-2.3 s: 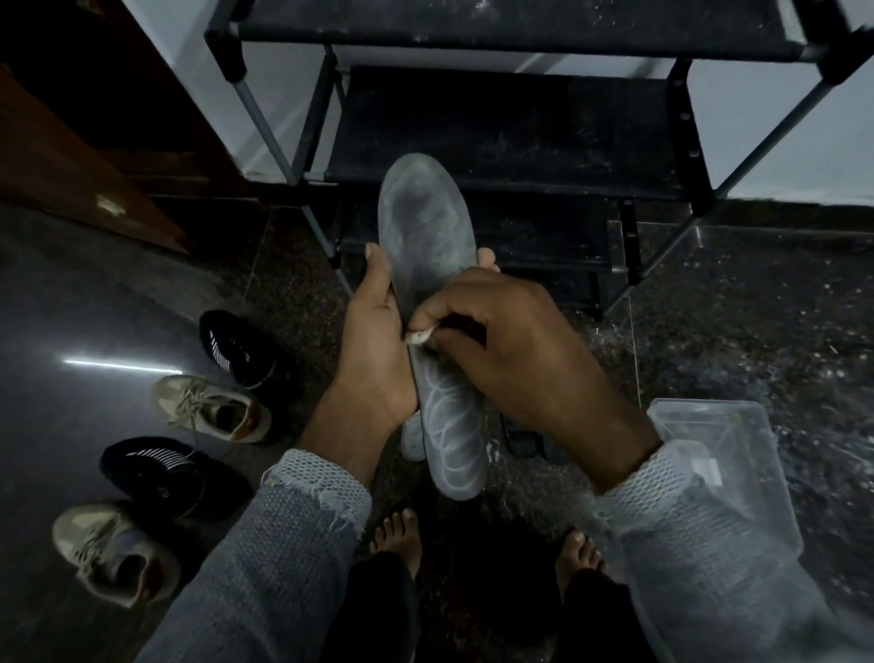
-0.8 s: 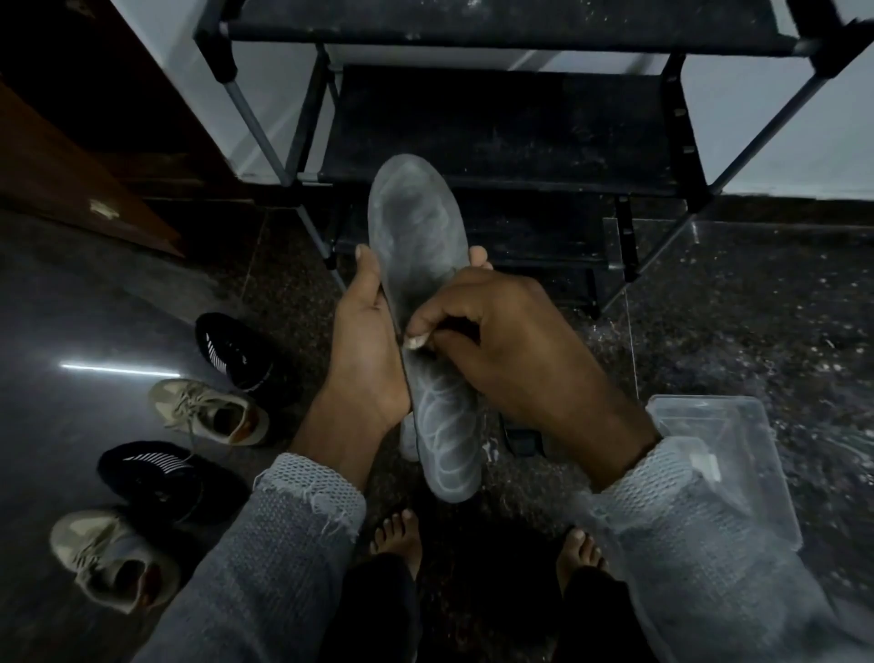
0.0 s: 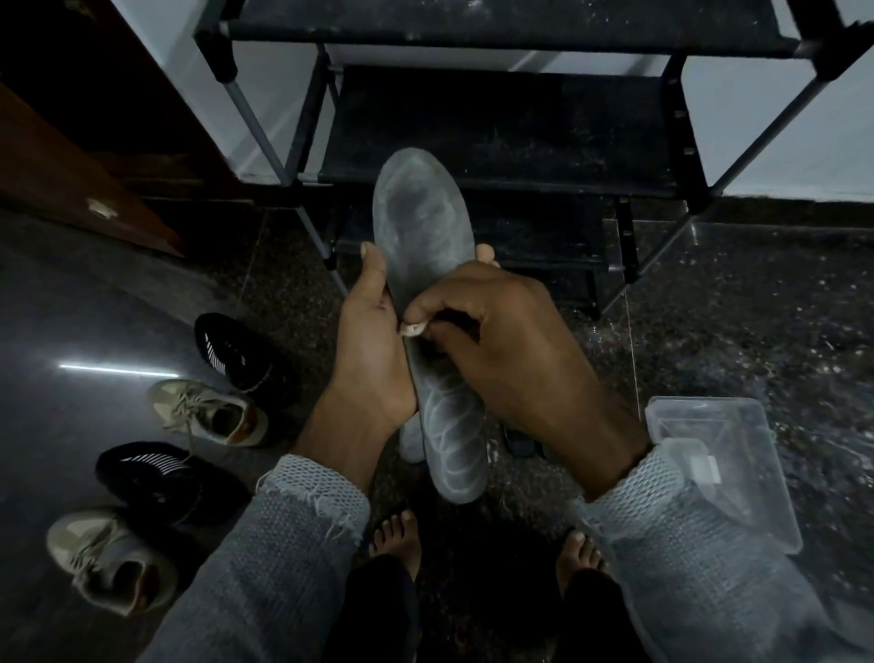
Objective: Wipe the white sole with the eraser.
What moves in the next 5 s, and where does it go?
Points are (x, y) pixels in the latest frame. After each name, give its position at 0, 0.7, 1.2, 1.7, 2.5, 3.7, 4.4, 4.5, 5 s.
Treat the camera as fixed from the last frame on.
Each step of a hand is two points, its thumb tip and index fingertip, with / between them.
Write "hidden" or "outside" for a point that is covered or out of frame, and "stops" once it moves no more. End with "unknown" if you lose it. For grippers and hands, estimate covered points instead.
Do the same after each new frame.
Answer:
grey-white insole: (434, 309) (416, 309) (415, 307) (427, 281) (424, 273) (411, 274) (430, 280) (418, 273) (415, 270)
small white eraser wad: (412, 328) (415, 379) (460, 300) (459, 286) (421, 330) (398, 375) (424, 319) (415, 362) (424, 358)
left hand: (377, 243)/(467, 258) (351, 248)/(439, 245) (347, 242)/(441, 242) (400, 231)/(421, 261) (386, 243)/(489, 259) (369, 243)/(458, 246) (389, 248)/(482, 259) (380, 243)/(473, 256) (373, 245)/(470, 258)
right hand: (426, 321)/(403, 321) (428, 368)/(404, 367) (460, 307)/(457, 299) (463, 289)/(458, 274) (430, 328)/(412, 321) (405, 375)/(385, 372) (432, 316)/(417, 311) (428, 357)/(406, 355) (435, 355)/(414, 354)

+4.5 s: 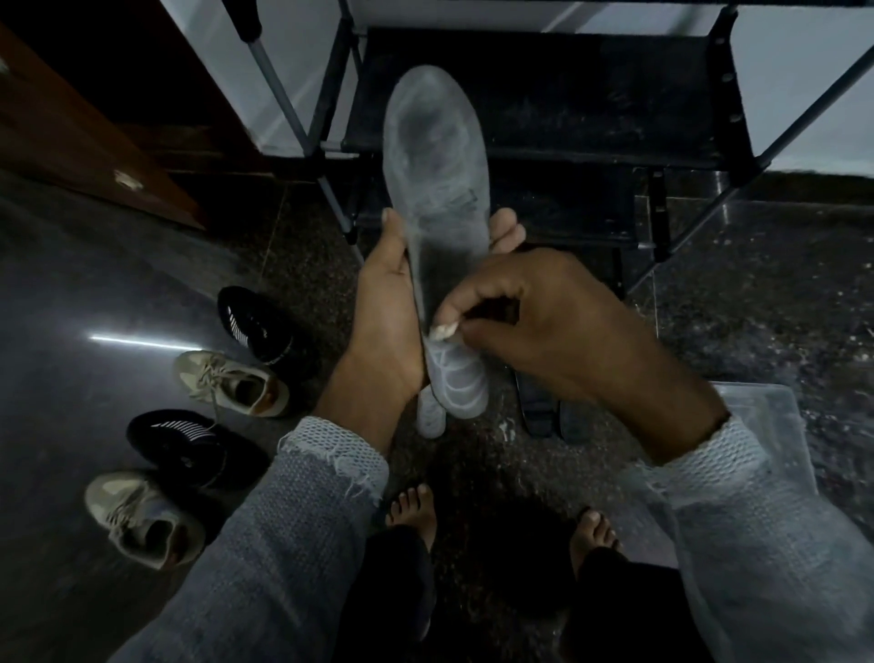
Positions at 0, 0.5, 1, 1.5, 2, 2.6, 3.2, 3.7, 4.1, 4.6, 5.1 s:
grey-white insole: (447, 241) (443, 238) (451, 240) (460, 241) (455, 244) (462, 245) (451, 247) (442, 241) (447, 234) (431, 214) (439, 196)
small white eraser wad: (442, 331) (451, 327) (458, 313) (455, 305) (439, 323) (449, 282) (438, 329) (432, 334) (444, 276) (460, 285) (470, 262)
left hand: (408, 209)/(503, 224) (401, 211)/(501, 225) (404, 213)/(493, 231) (415, 214)/(499, 230) (410, 212)/(497, 235) (419, 212)/(506, 236) (408, 215)/(492, 229) (397, 210)/(483, 219) (404, 205)/(510, 226) (387, 196)/(494, 203) (408, 202)/(508, 211)
right hand: (455, 327)/(434, 324) (462, 324)/(441, 323) (462, 314)/(445, 306) (460, 307)/(445, 302) (449, 317)/(430, 317) (456, 280)/(438, 277) (440, 326)/(427, 327) (436, 331)/(421, 333) (445, 280)/(439, 273) (453, 287)/(453, 284) (469, 267)/(463, 257)

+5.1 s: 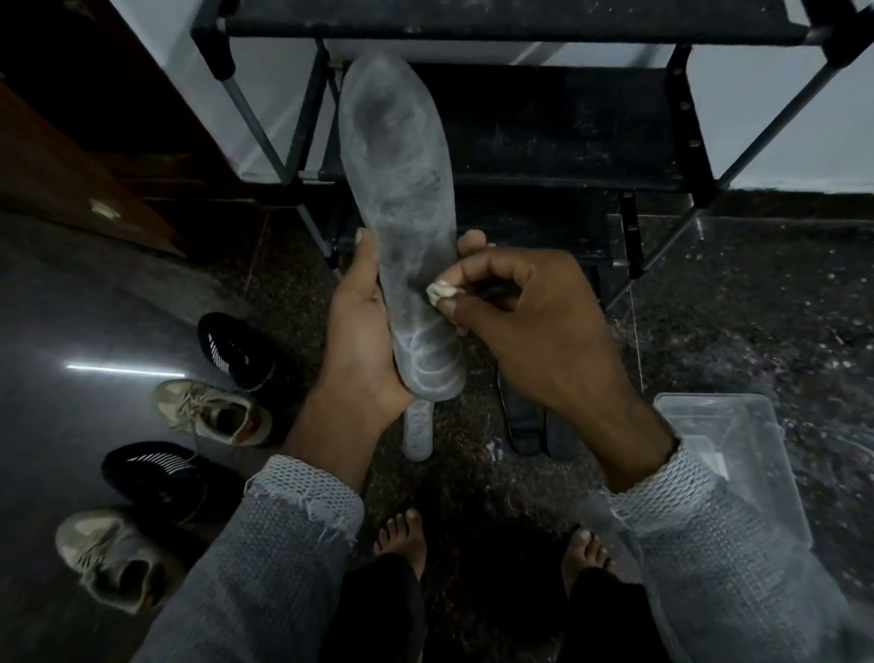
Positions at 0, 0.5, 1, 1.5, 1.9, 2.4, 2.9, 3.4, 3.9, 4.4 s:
grey-white insole: (410, 228) (409, 228) (420, 233) (424, 235) (418, 237) (427, 237) (431, 238) (424, 244) (422, 240) (412, 236)
small white eraser wad: (441, 291) (430, 334) (420, 312) (416, 315) (414, 339) (423, 315) (412, 320) (409, 335) (433, 347) (430, 347)
left hand: (380, 234)/(476, 241) (373, 240)/(468, 246) (380, 241)/(467, 255) (385, 242)/(467, 256) (381, 240)/(471, 257) (390, 244)/(474, 255) (390, 240)/(485, 261) (389, 244)/(479, 262) (385, 246)/(469, 257) (372, 246)/(465, 248)
right hand: (441, 296)/(435, 287) (439, 331)/(422, 330) (434, 311)/(414, 309) (429, 310)/(408, 308) (426, 331)/(405, 333) (427, 312)/(412, 311) (420, 314)/(400, 312) (421, 332)/(399, 332) (441, 342)/(417, 343) (437, 339)/(420, 341)

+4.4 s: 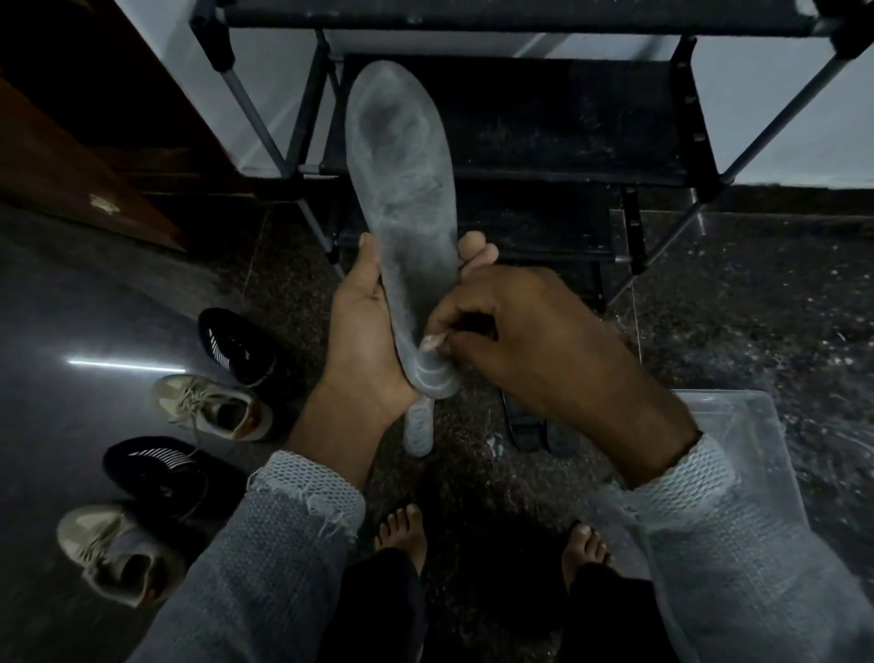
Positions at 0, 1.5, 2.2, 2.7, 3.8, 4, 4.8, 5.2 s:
grey-white insole: (414, 230) (423, 230) (455, 237) (450, 240) (424, 238) (437, 237) (436, 235) (426, 226)
small white eraser wad: (432, 342) (447, 290) (438, 308) (428, 319) (423, 339) (436, 294) (424, 302) (420, 308)
left hand: (374, 240)/(467, 243) (386, 242)/(473, 249) (414, 249)/(493, 260) (412, 248)/(489, 262) (390, 241)/(468, 251) (405, 247)/(477, 253) (399, 241)/(480, 256) (393, 239)/(474, 250)
right hand: (440, 334)/(422, 336) (446, 294)/(441, 287) (437, 307)/(428, 302) (428, 321)/(415, 315) (434, 335)/(416, 331) (441, 293)/(426, 290) (426, 301)/(414, 297) (422, 307)/(409, 301)

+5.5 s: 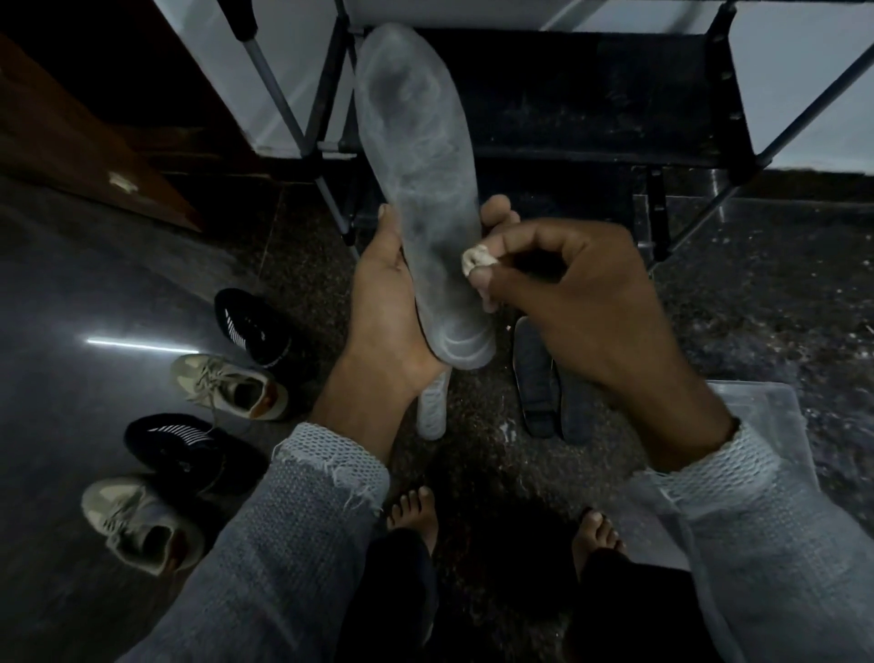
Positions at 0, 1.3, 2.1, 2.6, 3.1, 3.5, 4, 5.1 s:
grey-white insole: (433, 198) (436, 176) (435, 178) (441, 183) (445, 181) (463, 183) (475, 187) (430, 214)
small white eraser wad: (477, 260) (449, 313) (437, 330) (435, 328) (432, 319) (441, 267) (452, 259) (453, 326)
left hand: (399, 207)/(485, 211) (403, 209)/(501, 215) (406, 206)/(490, 209) (415, 210)/(506, 216) (413, 210)/(502, 211) (436, 218)/(536, 232) (443, 229)/(534, 233) (387, 218)/(480, 213)
right hand: (474, 270)/(471, 258) (451, 312)/(439, 306) (435, 328)/(425, 326) (434, 327)/(425, 329) (431, 321)/(421, 320) (448, 265)/(436, 260) (453, 258)/(444, 249) (455, 329)/(449, 321)

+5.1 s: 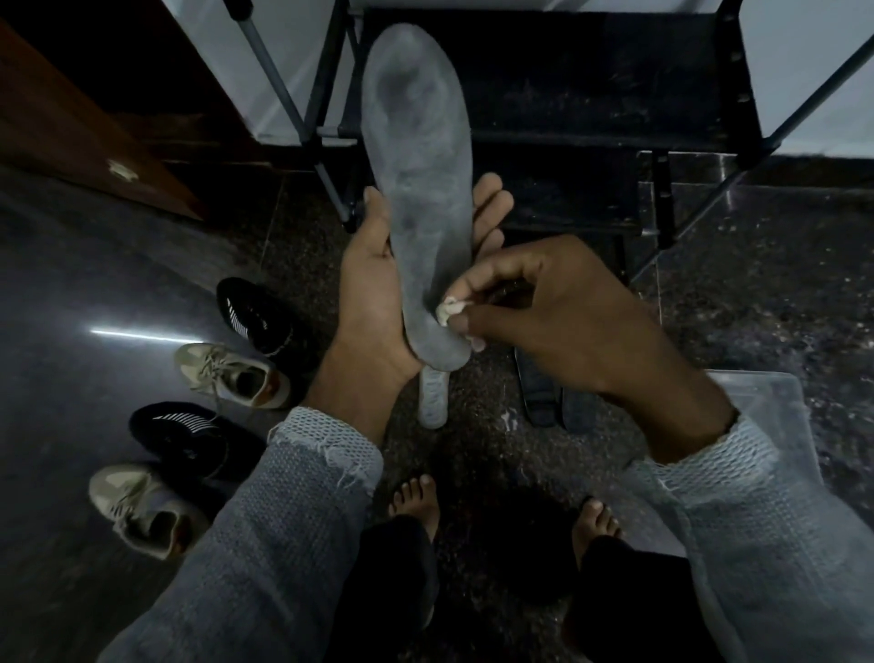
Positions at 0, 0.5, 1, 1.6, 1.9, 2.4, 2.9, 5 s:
grey-white insole: (429, 198) (453, 209) (462, 214) (480, 224) (509, 233) (508, 224) (470, 225) (490, 355)
small white eraser wad: (451, 310) (474, 280) (466, 299) (481, 284) (517, 227) (560, 186) (508, 269) (504, 374)
left hand: (385, 202)/(479, 197) (419, 211)/(511, 225) (427, 220)/(517, 232) (443, 227)/(531, 241) (483, 237)/(540, 249) (482, 235)/(547, 255) (434, 227)/(513, 247) (432, 382)/(427, 379)
right hand: (453, 314)/(447, 306) (477, 283)/(463, 278) (467, 301)/(455, 299) (475, 287)/(472, 287) (524, 226)/(512, 221) (557, 187)/(550, 194) (503, 281)/(497, 276) (499, 372)/(499, 377)

